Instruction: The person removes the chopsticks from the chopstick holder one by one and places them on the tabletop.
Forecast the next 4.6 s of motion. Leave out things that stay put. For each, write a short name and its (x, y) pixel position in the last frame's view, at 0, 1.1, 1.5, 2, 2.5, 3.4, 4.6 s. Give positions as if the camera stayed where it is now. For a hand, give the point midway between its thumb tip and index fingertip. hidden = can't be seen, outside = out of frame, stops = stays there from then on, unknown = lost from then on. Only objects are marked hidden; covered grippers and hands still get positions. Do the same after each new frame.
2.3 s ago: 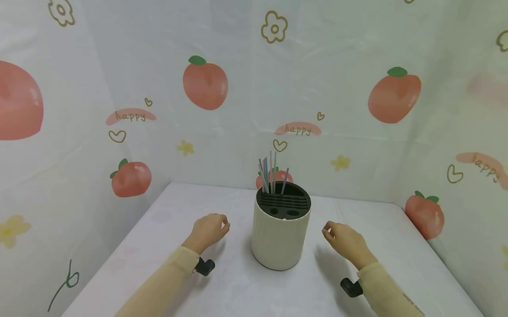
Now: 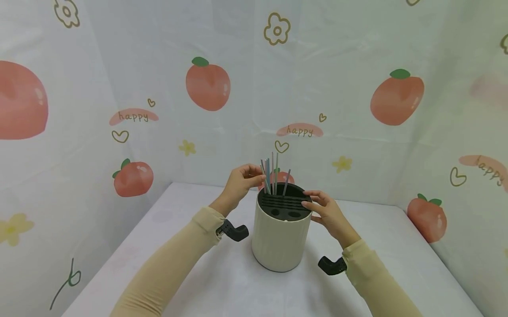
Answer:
green chopstick: (265, 177) (223, 144) (221, 217) (221, 253) stops
left hand: (262, 176) (211, 111) (224, 179) (225, 220) (226, 227) (226, 218) (261, 180)

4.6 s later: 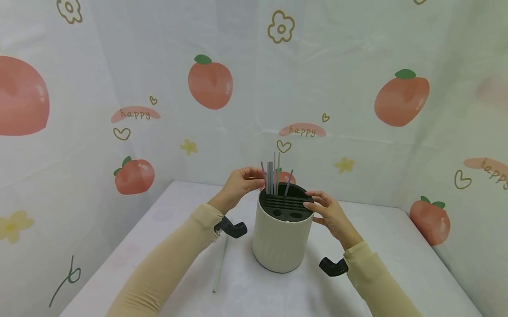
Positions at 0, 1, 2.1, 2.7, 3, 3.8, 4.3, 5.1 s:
purple chopstick: (264, 177) (253, 147) (214, 240) (213, 251) stops
left hand: (263, 180) (246, 136) (217, 213) (217, 230) (219, 232) (218, 231) (232, 196) (267, 181)

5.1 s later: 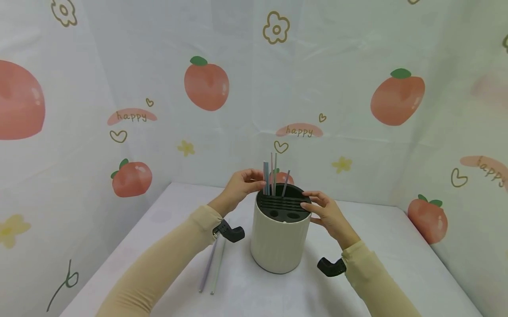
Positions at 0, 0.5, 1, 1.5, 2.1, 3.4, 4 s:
pink chopstick: (265, 179) (263, 173) (239, 144) (213, 193) (201, 248) (202, 253) (202, 253)
left hand: (263, 182) (262, 176) (232, 132) (211, 167) (206, 222) (210, 231) (228, 187)

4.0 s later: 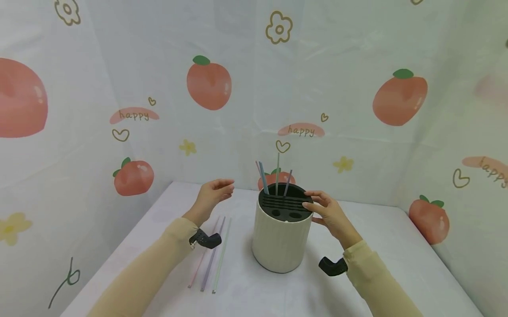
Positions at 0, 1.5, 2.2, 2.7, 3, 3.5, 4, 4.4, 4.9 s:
pink chopstick: (261, 176) (263, 172) (216, 137) (197, 211) (195, 234) (195, 247) (196, 252) stops
left hand: (230, 186) (261, 171) (201, 112) (201, 179) (199, 204) (202, 221) (205, 228) (205, 230) (206, 225)

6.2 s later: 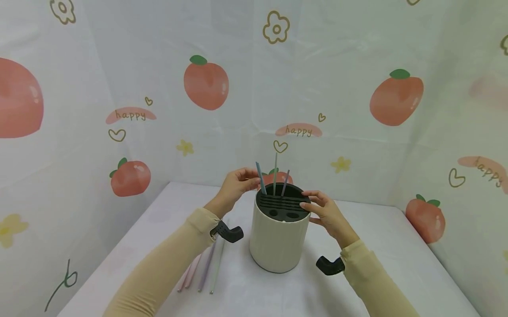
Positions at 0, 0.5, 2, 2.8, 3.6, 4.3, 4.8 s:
blue chopstick: (260, 178) (263, 175) (188, 232) (187, 253) stops
left hand: (258, 179) (260, 177) (191, 209) (195, 232) (195, 231) (222, 179) (254, 178)

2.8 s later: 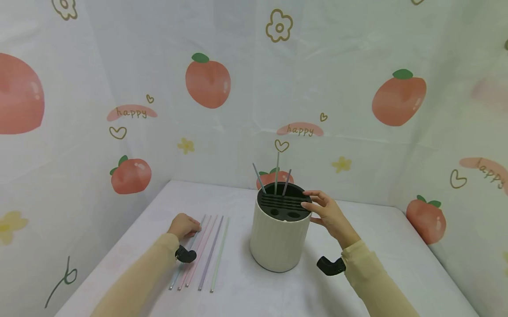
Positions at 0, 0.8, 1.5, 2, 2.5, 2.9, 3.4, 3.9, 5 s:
blue chopstick: (260, 178) (260, 178) (260, 178) (260, 178) (262, 177) (248, 154) (206, 177) (187, 230) (185, 252)
left hand: (196, 231) (196, 230) (224, 178) (256, 178) (259, 178) (235, 138) (198, 149) (189, 206) (192, 231)

